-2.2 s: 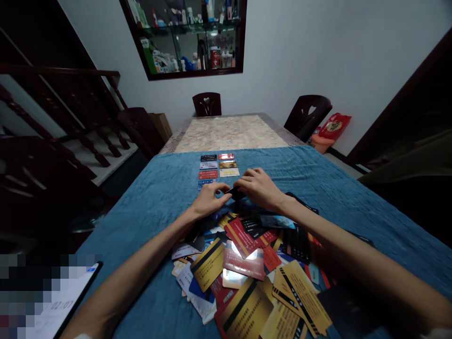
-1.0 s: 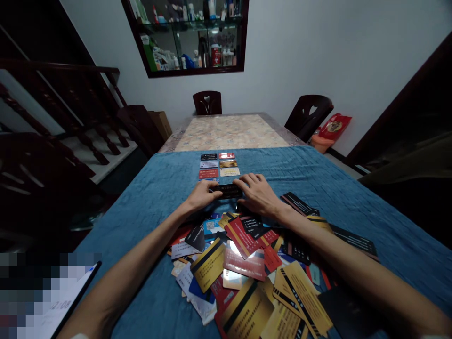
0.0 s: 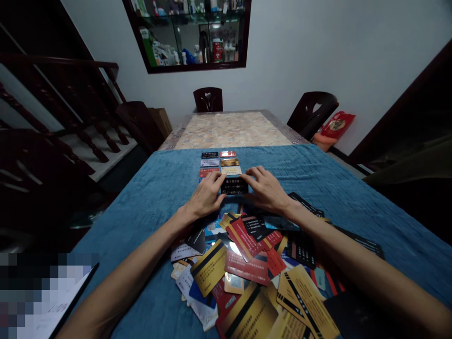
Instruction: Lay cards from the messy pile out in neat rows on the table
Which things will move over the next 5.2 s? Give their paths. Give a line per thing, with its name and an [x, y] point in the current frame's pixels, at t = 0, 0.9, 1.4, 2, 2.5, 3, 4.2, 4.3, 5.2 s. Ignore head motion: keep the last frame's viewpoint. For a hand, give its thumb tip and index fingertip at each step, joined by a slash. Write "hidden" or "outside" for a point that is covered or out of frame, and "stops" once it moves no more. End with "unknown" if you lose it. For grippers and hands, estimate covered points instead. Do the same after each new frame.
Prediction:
black card with white text: [234, 186] [221, 170] [213, 159] [210, 152] stops
left hand: [224, 194]/[229, 176] [212, 180]/[216, 170] [204, 167]/[207, 161] [202, 159]/[205, 156] [202, 159]/[205, 157] [203, 159]/[205, 158] [203, 160]/[208, 158] stops
right hand: [244, 192]/[239, 178] [232, 178]/[224, 163] [223, 166]/[219, 157] [218, 158]/[214, 151] [217, 158]/[214, 153] [217, 159]/[215, 155] [216, 158]/[213, 154] [216, 158]/[213, 154] [232, 163]/[228, 163]

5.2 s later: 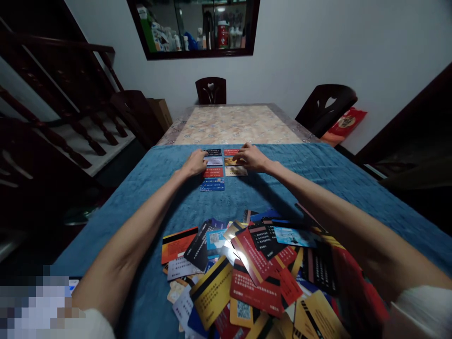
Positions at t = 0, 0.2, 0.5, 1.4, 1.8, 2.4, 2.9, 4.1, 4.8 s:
glossy blue picture card: [295, 236] [295, 236] [295, 236] [295, 236] [289, 235] [286, 234] [284, 226] [282, 217] [290, 212]
left hand: [207, 161]/[209, 159] [210, 169]/[213, 165] [219, 181]/[223, 176] [280, 235]/[277, 226] [291, 252]/[281, 243] [284, 250]/[276, 240] [274, 232]/[271, 239] [261, 216]/[270, 217] [271, 217]/[280, 214]
right hand: [237, 163]/[232, 162] [244, 170]/[238, 169] [252, 184]/[245, 182] [295, 235]/[286, 222] [296, 250]/[284, 226] [294, 247]/[282, 234] [300, 236]/[284, 232] [295, 225]/[298, 225] [303, 211]/[298, 207]

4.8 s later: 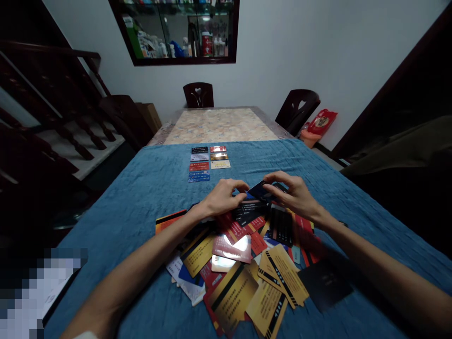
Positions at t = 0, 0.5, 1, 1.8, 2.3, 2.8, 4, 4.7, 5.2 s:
glossy blue picture card: [258, 190] [251, 197] [248, 195] [248, 191] [248, 191] [248, 191] [248, 172] [239, 151] [236, 145]
left hand: [244, 195]/[251, 193] [246, 199]/[250, 200] [237, 195]/[241, 197] [234, 190]/[237, 192] [234, 190]/[238, 189] [234, 191]/[239, 187] [237, 182]/[240, 172] [231, 158]/[232, 152] [229, 152]/[229, 148]
right hand: [264, 185]/[262, 185] [255, 197]/[250, 195] [259, 199]/[250, 190] [259, 196]/[253, 182] [260, 195]/[253, 183] [258, 196]/[252, 183] [257, 181]/[249, 168] [246, 157]/[241, 149] [242, 151]/[238, 145]

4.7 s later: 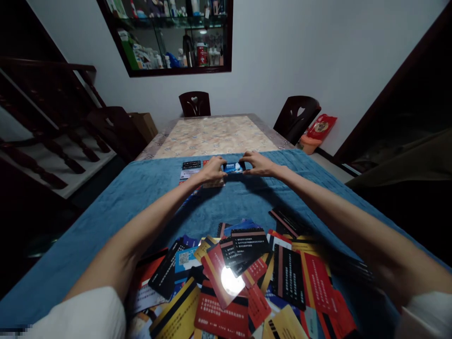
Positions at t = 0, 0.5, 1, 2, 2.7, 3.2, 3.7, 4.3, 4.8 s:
glossy blue picture card: [234, 168] [232, 160] [231, 159] [233, 159] [230, 163] stops
left hand: [226, 175]/[227, 167] [224, 166]/[225, 161] [224, 165]/[225, 163] unknown
right hand: [242, 174]/[237, 164] [239, 164]/[235, 158] [238, 164]/[234, 159] [239, 164]/[234, 158] [245, 174]/[242, 172] [249, 212]/[245, 210] [255, 247]/[249, 232] [262, 257]/[247, 238] [262, 254]/[254, 246]

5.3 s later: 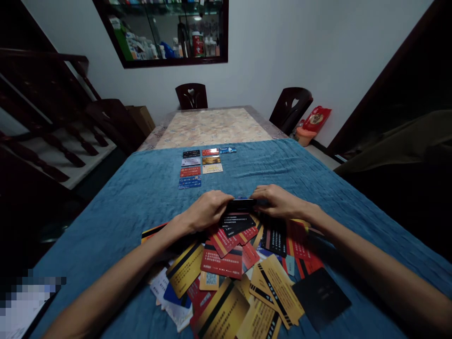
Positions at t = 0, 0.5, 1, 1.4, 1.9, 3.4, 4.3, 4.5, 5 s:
black card with white text: [242, 203] [241, 199] [240, 196] [231, 191] [227, 192] [221, 189] [220, 185] [219, 183] [209, 177]
left hand: [227, 204]/[235, 204] [225, 203]/[233, 204] [224, 201]/[234, 199] [224, 195]/[230, 193] [216, 194]/[217, 195] [209, 191]/[212, 190] [208, 191]/[211, 181] [207, 192]/[211, 176] [197, 186]/[205, 171]
right hand: [257, 207]/[255, 211] [257, 202]/[254, 203] [249, 192]/[246, 192] [235, 190]/[232, 189] [232, 195]/[227, 191] [234, 192]/[228, 183] [233, 191]/[226, 179] [230, 190]/[223, 176] [220, 184]/[212, 170]

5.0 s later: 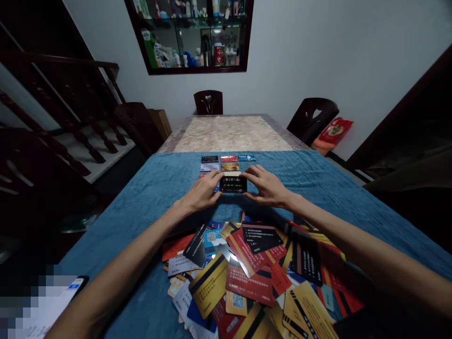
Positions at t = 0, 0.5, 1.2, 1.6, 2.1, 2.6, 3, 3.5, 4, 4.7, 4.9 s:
black card with white text: [233, 185] [219, 166] [210, 155] [210, 156] stops
left hand: [220, 192]/[228, 178] [209, 173]/[215, 163] [202, 161]/[204, 156] [202, 162]/[204, 159] [203, 164]/[205, 162] [202, 164]/[204, 163] [202, 165]/[204, 164] [201, 164]/[204, 164] [200, 164]/[204, 160] [207, 182]/[213, 179] [209, 190]/[215, 185]
right hand: [243, 192]/[236, 177] [231, 172]/[224, 161] [218, 160]/[214, 154] [217, 162]/[214, 156] [217, 163]/[215, 158] [218, 162]/[216, 159] [220, 162]/[216, 159] [220, 162]/[217, 160] [223, 161]/[219, 158] [233, 185]/[231, 186] [233, 196]/[231, 195]

